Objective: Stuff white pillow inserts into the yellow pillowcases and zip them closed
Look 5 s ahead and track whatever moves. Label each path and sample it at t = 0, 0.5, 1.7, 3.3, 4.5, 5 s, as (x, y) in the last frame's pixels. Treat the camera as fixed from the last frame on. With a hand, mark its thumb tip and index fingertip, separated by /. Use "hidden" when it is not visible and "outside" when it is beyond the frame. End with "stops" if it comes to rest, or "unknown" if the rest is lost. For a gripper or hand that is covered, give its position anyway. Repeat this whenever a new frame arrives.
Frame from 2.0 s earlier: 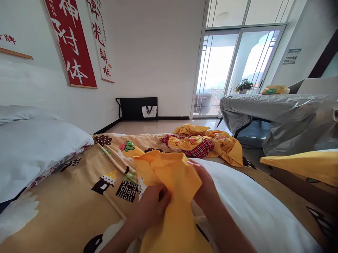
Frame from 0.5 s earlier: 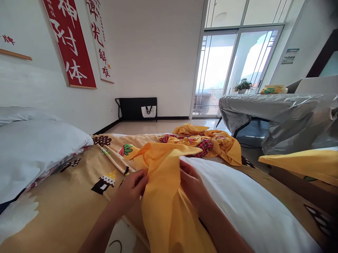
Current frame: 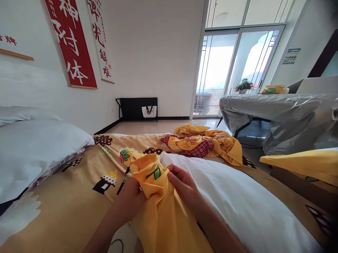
yellow pillowcase with carrot print: (161, 205) (159, 207) (155, 204) (166, 209) (132, 205) (124, 225)
left hand: (153, 185)/(154, 185) (157, 190)/(158, 190) (153, 181)/(149, 188) (157, 184)/(156, 199) unknown
right hand: (169, 172)/(166, 177) (160, 181)/(161, 188) (159, 183)/(156, 190) (168, 182)/(164, 185) (154, 185)/(160, 193) (146, 181)/(146, 180)

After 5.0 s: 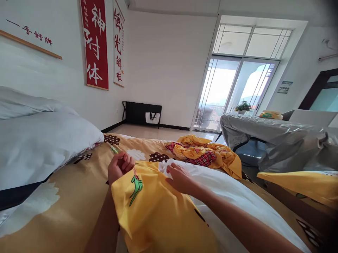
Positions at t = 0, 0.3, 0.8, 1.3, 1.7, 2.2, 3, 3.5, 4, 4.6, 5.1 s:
yellow pillowcase with carrot print: (154, 209) (153, 224) (167, 204) (167, 201) (168, 200) (171, 203) (170, 206) (170, 205) (171, 205) (172, 205) (174, 206)
left hand: (126, 152)/(123, 162) (126, 154)/(124, 163) (137, 160)/(137, 166) unknown
right hand: (166, 179)/(165, 178) (127, 212)/(128, 197) (149, 164)/(150, 165) (156, 158)/(155, 155) (159, 167)/(159, 169) (167, 167)/(167, 171) (159, 167)/(163, 169) (167, 162)/(167, 165) (167, 166)/(169, 167) (174, 165)/(175, 170) (169, 165)/(170, 168)

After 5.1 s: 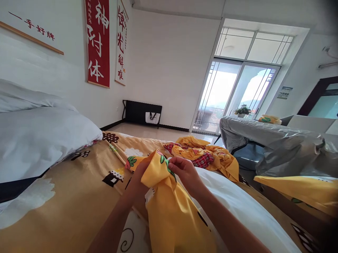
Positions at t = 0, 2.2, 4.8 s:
yellow pillowcase with carrot print: (169, 205) (143, 231) (155, 234)
left hand: (163, 173)/(164, 170) (103, 228)/(104, 218) (100, 201)/(97, 196)
right hand: (166, 164)/(167, 168) (186, 237)/(189, 243) (191, 208)/(198, 214)

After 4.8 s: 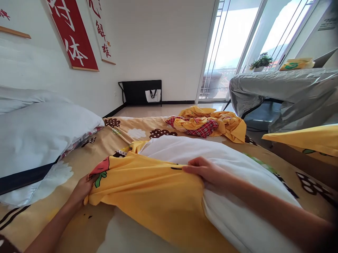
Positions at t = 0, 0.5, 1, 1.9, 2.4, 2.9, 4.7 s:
yellow pillowcase with carrot print: (153, 193) (140, 199) (140, 195) (120, 177) (118, 184) (122, 186) (135, 202)
white pillow insert with navy stripe: (227, 190) (227, 190) (227, 190) (227, 190) (227, 190) (227, 190) (218, 161)
left hand: (105, 175)/(104, 172) (94, 182)/(97, 180) (91, 197)/(95, 189) unknown
right hand: (182, 171)/(190, 175) (142, 177)/(140, 175) (163, 164)/(160, 165) (106, 204)/(120, 195) (131, 202)/(128, 200) (124, 212)/(126, 216) (181, 164)/(170, 168)

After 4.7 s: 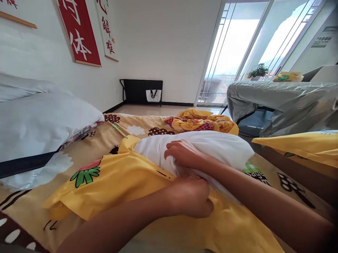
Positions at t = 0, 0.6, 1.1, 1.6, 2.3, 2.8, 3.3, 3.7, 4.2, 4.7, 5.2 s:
yellow pillowcase with carrot print: (135, 186) (150, 194) (135, 202) (132, 197) (127, 191) (125, 165) (126, 173) (129, 188) (122, 176) (132, 190) (133, 167)
white pillow insert with navy stripe: (209, 153) (210, 169) (210, 185) (204, 181) (210, 173) (213, 176) (217, 180) (211, 184) (214, 183) (216, 192) (218, 181)
left hand: (209, 204)/(203, 199) (188, 171)/(189, 172) (156, 168)/(151, 173) (146, 156)/(145, 162) (144, 132)/(147, 133) (179, 143)/(178, 142) (168, 155)/(171, 155) (169, 149)/(165, 156) (187, 144)/(186, 145) (175, 152)/(170, 154) (183, 186)/(176, 188)

